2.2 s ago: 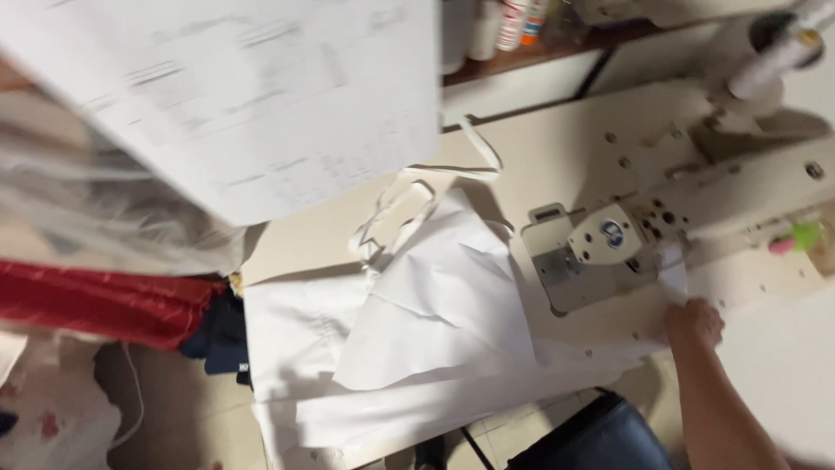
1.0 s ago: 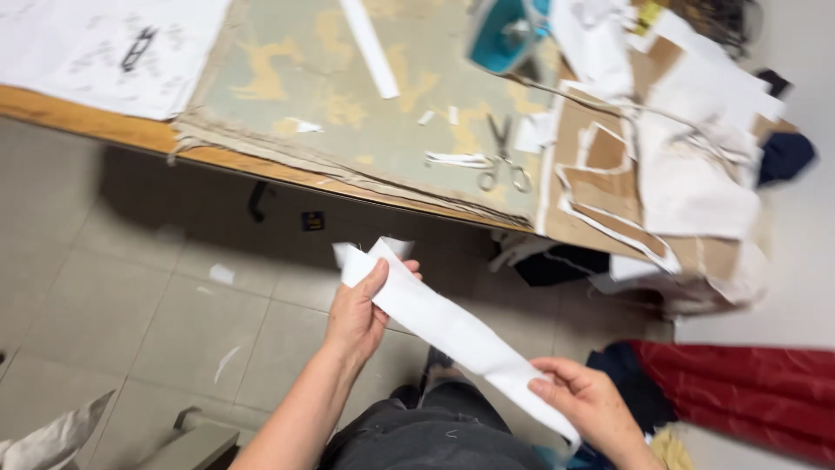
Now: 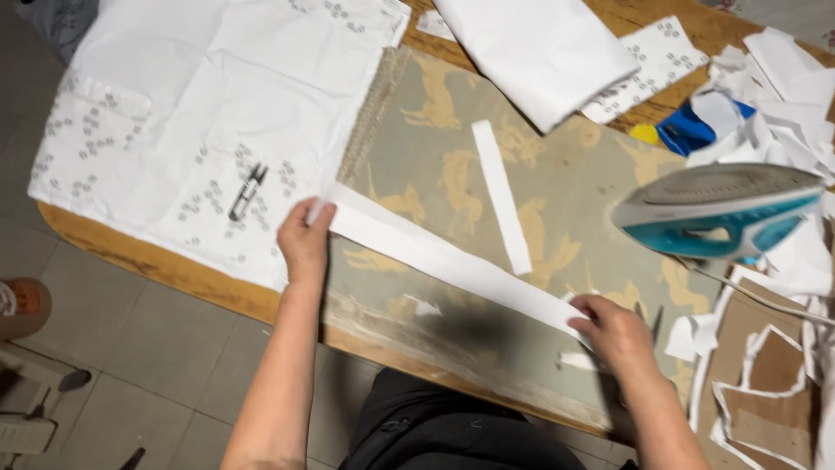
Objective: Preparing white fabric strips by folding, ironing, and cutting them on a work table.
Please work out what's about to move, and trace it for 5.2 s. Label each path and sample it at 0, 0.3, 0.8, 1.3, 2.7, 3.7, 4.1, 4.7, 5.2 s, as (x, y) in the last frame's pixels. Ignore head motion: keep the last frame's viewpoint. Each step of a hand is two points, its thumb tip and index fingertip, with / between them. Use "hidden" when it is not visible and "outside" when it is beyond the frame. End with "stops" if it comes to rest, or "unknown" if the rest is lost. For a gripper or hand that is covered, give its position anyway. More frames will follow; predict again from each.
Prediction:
wide white fabric strip: (450, 264) (449, 263) (451, 266) (458, 274) (472, 281) (456, 284) (450, 273) (500, 284) (548, 320)
left hand: (327, 208)/(318, 202) (336, 210)/(321, 197) (306, 216)/(304, 208) (298, 227)/(289, 208) (460, 275)/(465, 263) (386, 260)/(375, 246) (318, 242)/(311, 230) (519, 338)/(537, 316) (584, 368)/(574, 355)
right hand: (569, 323)/(574, 304) (500, 296)/(503, 278) (551, 299)/(551, 287) (654, 347)/(652, 332) (534, 318)/(542, 300) (527, 333)/(530, 313) (585, 318)/(588, 312) (559, 325)/(562, 313) (598, 351)/(591, 337)

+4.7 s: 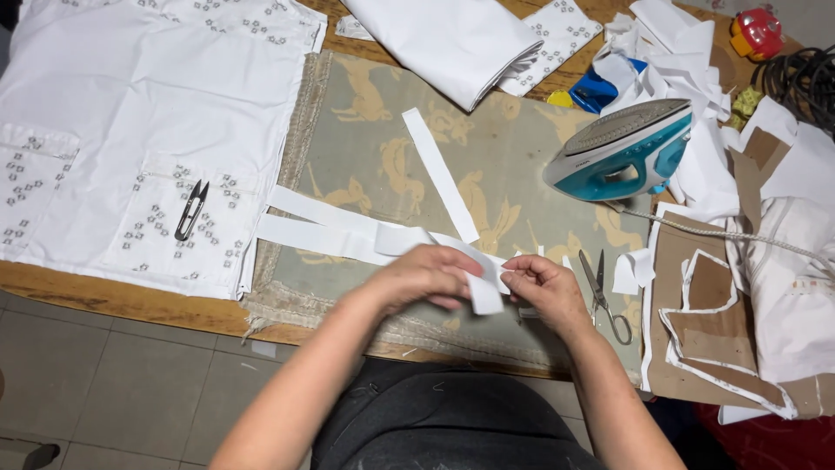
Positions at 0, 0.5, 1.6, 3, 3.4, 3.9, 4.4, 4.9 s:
wide white fabric strip: (444, 252) (481, 267) (506, 275) (460, 205) (433, 202) (445, 203) (450, 192) (450, 192)
short narrow white strip: (441, 175) (441, 175) (441, 175) (441, 175) (436, 172) (433, 97) (453, 257) (462, 226)
left hand: (464, 293)/(480, 272) (519, 302)/(509, 292) (525, 283)/(509, 286) (395, 186)/(387, 174) (386, 183)/(376, 177) (387, 181)/(366, 172) (442, 283)/(455, 229) (419, 213)/(421, 203)
right hand: (505, 280)/(507, 269) (529, 285)/(522, 274) (531, 292)/(538, 264) (531, 234)/(536, 230) (465, 173)/(476, 166) (447, 76)/(451, 70) (457, 284)/(444, 274) (515, 237)/(519, 229)

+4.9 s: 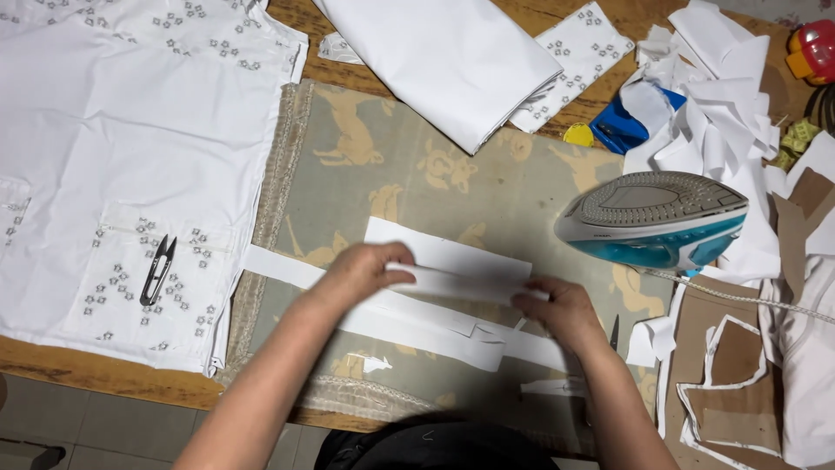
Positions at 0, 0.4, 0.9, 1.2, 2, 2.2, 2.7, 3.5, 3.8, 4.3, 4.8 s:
wide white fabric strip: (447, 253) (451, 257) (445, 258) (445, 257) (445, 253) (443, 254) (449, 252) (458, 236) (454, 245) stops
short narrow white strip: (459, 283) (451, 251) (445, 252) (446, 251) (447, 249) (445, 249) (451, 248) (461, 234) (457, 243) stops
large metal scissors: (611, 350) (611, 350) (611, 350) (611, 350) (611, 350) (611, 350) (611, 350) (611, 350) (611, 350) (611, 350) (613, 376)
long white fabric strip: (420, 334) (420, 334) (420, 334) (420, 334) (420, 334) (420, 334) (420, 334) (420, 334) (420, 334) (420, 334) (402, 340)
left hand: (409, 281)/(411, 267) (384, 233)/(379, 231) (370, 230)/(367, 228) (365, 230)/(364, 230) (372, 231)/(359, 223) (371, 230)/(359, 224) (377, 230)/(373, 227) (425, 168)/(426, 156) (444, 218)/(461, 208) (454, 262)/(470, 232) (466, 325)/(464, 302)
right hand: (519, 300)/(524, 287) (519, 273)/(528, 268) (519, 276)/(524, 275) (519, 277)/(524, 277) (521, 271)/(529, 276) (520, 270)/(531, 273) (520, 271)/(529, 267) (492, 304)/(504, 298) (489, 307)/(499, 299) (493, 309)/(506, 298) (614, 418)/(642, 395)

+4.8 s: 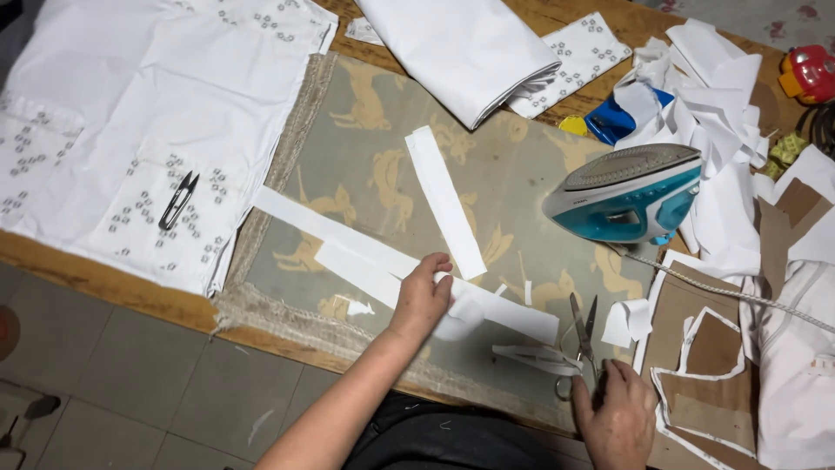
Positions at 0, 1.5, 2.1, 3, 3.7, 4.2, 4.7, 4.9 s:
large metal scissors: (584, 347) (530, 350) (500, 326) (497, 318) (494, 310) (489, 305) (485, 301) (485, 297)
left hand: (446, 277)/(447, 258) (457, 315)/(467, 292) (462, 293)/(467, 287) (466, 272)/(463, 280) (470, 283)/(466, 284) (468, 273)/(464, 277) (454, 255)/(454, 262) (460, 260)/(458, 268)
right hand: (579, 381)/(609, 362) (519, 398)/(522, 361) (491, 357)/(493, 349) (488, 351)/(488, 339) (486, 341)/(485, 335) (478, 332)/(485, 332) (473, 332)/(478, 329) (469, 327)/(472, 314)

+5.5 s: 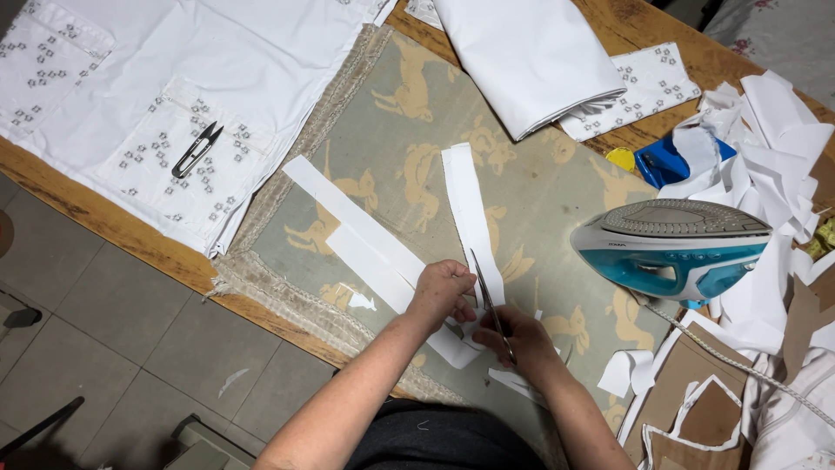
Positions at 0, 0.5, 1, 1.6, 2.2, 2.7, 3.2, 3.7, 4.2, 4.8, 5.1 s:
large metal scissors: (492, 311) (489, 310) (485, 298) (483, 291) (482, 283) (478, 269) (473, 254) (475, 256) (471, 247) (469, 237) (468, 234)
left hand: (475, 277)/(470, 282) (470, 242)/(465, 265) (454, 249)/(455, 254) (456, 248)/(457, 252) (460, 224)/(450, 243) (454, 222)/(450, 240) (453, 223)/(444, 239) (445, 199)/(441, 216) (446, 200)/(446, 214) (450, 193)/(442, 213) (441, 183)/(440, 199)
right hand: (476, 335)/(485, 334) (474, 334)/(482, 333) (468, 321)/(474, 322) (468, 313)/(473, 318) (464, 304)/(473, 305) (464, 291)/(468, 290) (462, 276)/(463, 276) (460, 277)/(464, 276) (458, 271)/(462, 268) (454, 258)/(459, 260) (454, 256)/(458, 258)

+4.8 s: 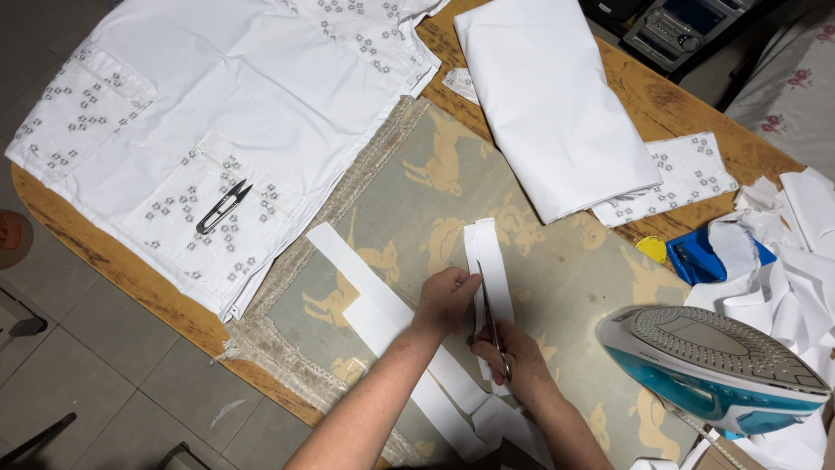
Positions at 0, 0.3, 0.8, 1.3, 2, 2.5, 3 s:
large metal scissors: (493, 324) (492, 322) (491, 316) (492, 307) (487, 298) (484, 287) (485, 281)
left hand: (476, 276)/(467, 297) (468, 261)/(465, 278) (467, 267)/(469, 278) (474, 256)/(472, 269) (461, 241)/(463, 254) stops
right hand: (476, 347)/(480, 346) (477, 346)/(479, 346) (475, 341)/(479, 338) (474, 328)/(483, 330) (470, 318)/(477, 318) (469, 310)/(474, 311) (464, 298)/(476, 303)

